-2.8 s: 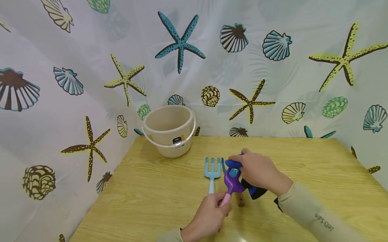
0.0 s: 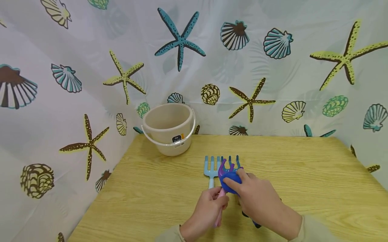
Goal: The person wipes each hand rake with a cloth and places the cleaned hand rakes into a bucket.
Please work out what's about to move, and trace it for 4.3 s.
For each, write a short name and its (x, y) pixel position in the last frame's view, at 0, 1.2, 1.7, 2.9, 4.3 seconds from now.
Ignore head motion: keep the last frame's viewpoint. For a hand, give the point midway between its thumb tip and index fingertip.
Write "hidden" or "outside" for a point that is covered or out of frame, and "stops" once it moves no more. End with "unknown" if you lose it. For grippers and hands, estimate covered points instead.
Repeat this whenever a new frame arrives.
purple hand rake with pink handle: (223, 191) (224, 188) (223, 187) (229, 192) (231, 193)
blue and black cloth: (232, 182) (246, 174) (248, 177) (226, 176) (244, 170)
right hand: (229, 185) (238, 164) (239, 161) (227, 184) (238, 164)

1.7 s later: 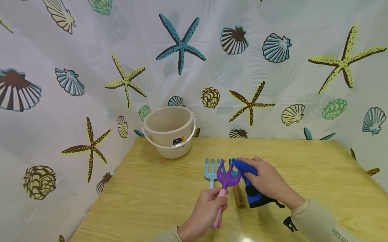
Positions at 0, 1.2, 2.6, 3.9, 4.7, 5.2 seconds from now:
purple hand rake with pink handle: (223, 190) (229, 194) (232, 195) (231, 195) (221, 184) (221, 186)
blue and black cloth: (248, 179) (226, 179) (244, 172) (261, 178) (245, 180) (236, 177)
left hand: (229, 191) (232, 202) (235, 198) (233, 195) (227, 185) (228, 187)
right hand: (239, 164) (227, 186) (238, 167) (246, 162) (235, 169) (232, 178)

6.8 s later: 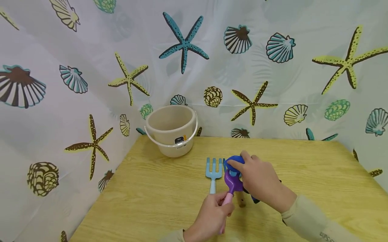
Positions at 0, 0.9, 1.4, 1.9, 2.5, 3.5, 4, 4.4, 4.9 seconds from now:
purple hand rake with pink handle: (230, 194) (231, 195) (230, 195) (232, 193) (232, 195) (223, 188) (223, 187) (208, 163) (171, 114)
blue and black cloth: (236, 163) (253, 180) (230, 178) (233, 170) (244, 172) (239, 185) (249, 170) (258, 167) (260, 176)
left hand: (233, 193) (235, 197) (234, 200) (235, 200) (236, 199) (229, 189) (229, 187) (210, 167) (176, 120)
right hand: (233, 167) (236, 162) (232, 186) (232, 181) (242, 177) (236, 187) (242, 164) (250, 157) (250, 169)

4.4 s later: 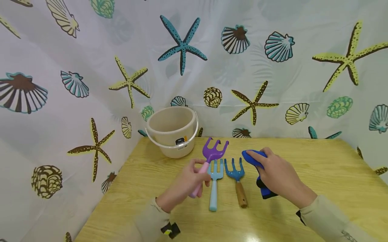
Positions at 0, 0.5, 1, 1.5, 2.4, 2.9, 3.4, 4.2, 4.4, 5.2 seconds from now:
purple hand rake with pink handle: (207, 163) (170, 116) (162, 108) (170, 127) stops
light blue hand rake: (215, 183) (215, 183) (215, 183) (215, 183) (215, 183) (215, 183) (212, 179) (218, 178) (219, 180) (223, 185)
blue and black cloth: (258, 167) (259, 176) (267, 180) (272, 184) (270, 185) (268, 187) (263, 187) (235, 173) (235, 173) (233, 178)
left hand: (210, 167) (175, 121) (168, 109) (175, 125) (200, 140) (216, 193) (213, 189) (222, 186) (223, 190) (226, 195)
right hand: (249, 157) (250, 169) (257, 173) (261, 177) (259, 178) (256, 181) (252, 182) (232, 170) (232, 171) (231, 177)

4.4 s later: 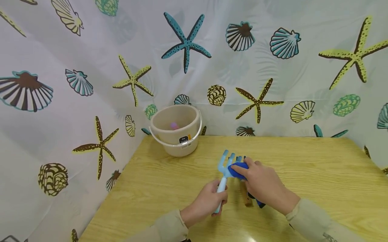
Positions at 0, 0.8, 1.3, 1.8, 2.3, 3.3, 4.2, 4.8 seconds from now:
light blue hand rake: (224, 179) (227, 184) (227, 185) (235, 190) (234, 190) (231, 188) (234, 189) (230, 186)
blue and black cloth: (239, 171) (238, 176) (235, 178) (239, 165) (239, 165) (239, 180) (249, 165) (244, 179)
left hand: (227, 189) (231, 194) (231, 195) (237, 201) (237, 200) (237, 196) (238, 200) (235, 196)
right hand: (237, 170) (236, 176) (234, 177) (237, 168) (238, 169) (238, 179) (245, 167) (242, 179)

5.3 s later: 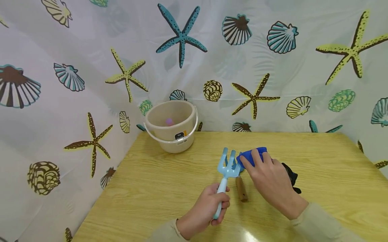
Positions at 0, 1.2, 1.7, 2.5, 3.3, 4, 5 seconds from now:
light blue hand rake: (224, 180) (225, 185) (224, 183) (232, 188) (231, 186) (228, 186) (227, 185)
blue and black cloth: (253, 158) (233, 175) (237, 174) (232, 161) (234, 159) (234, 176) (238, 171)
left hand: (230, 192) (230, 196) (227, 194) (235, 200) (234, 198) stops
right hand: (245, 161) (233, 173) (234, 175) (232, 165) (234, 163) (233, 177) (237, 170)

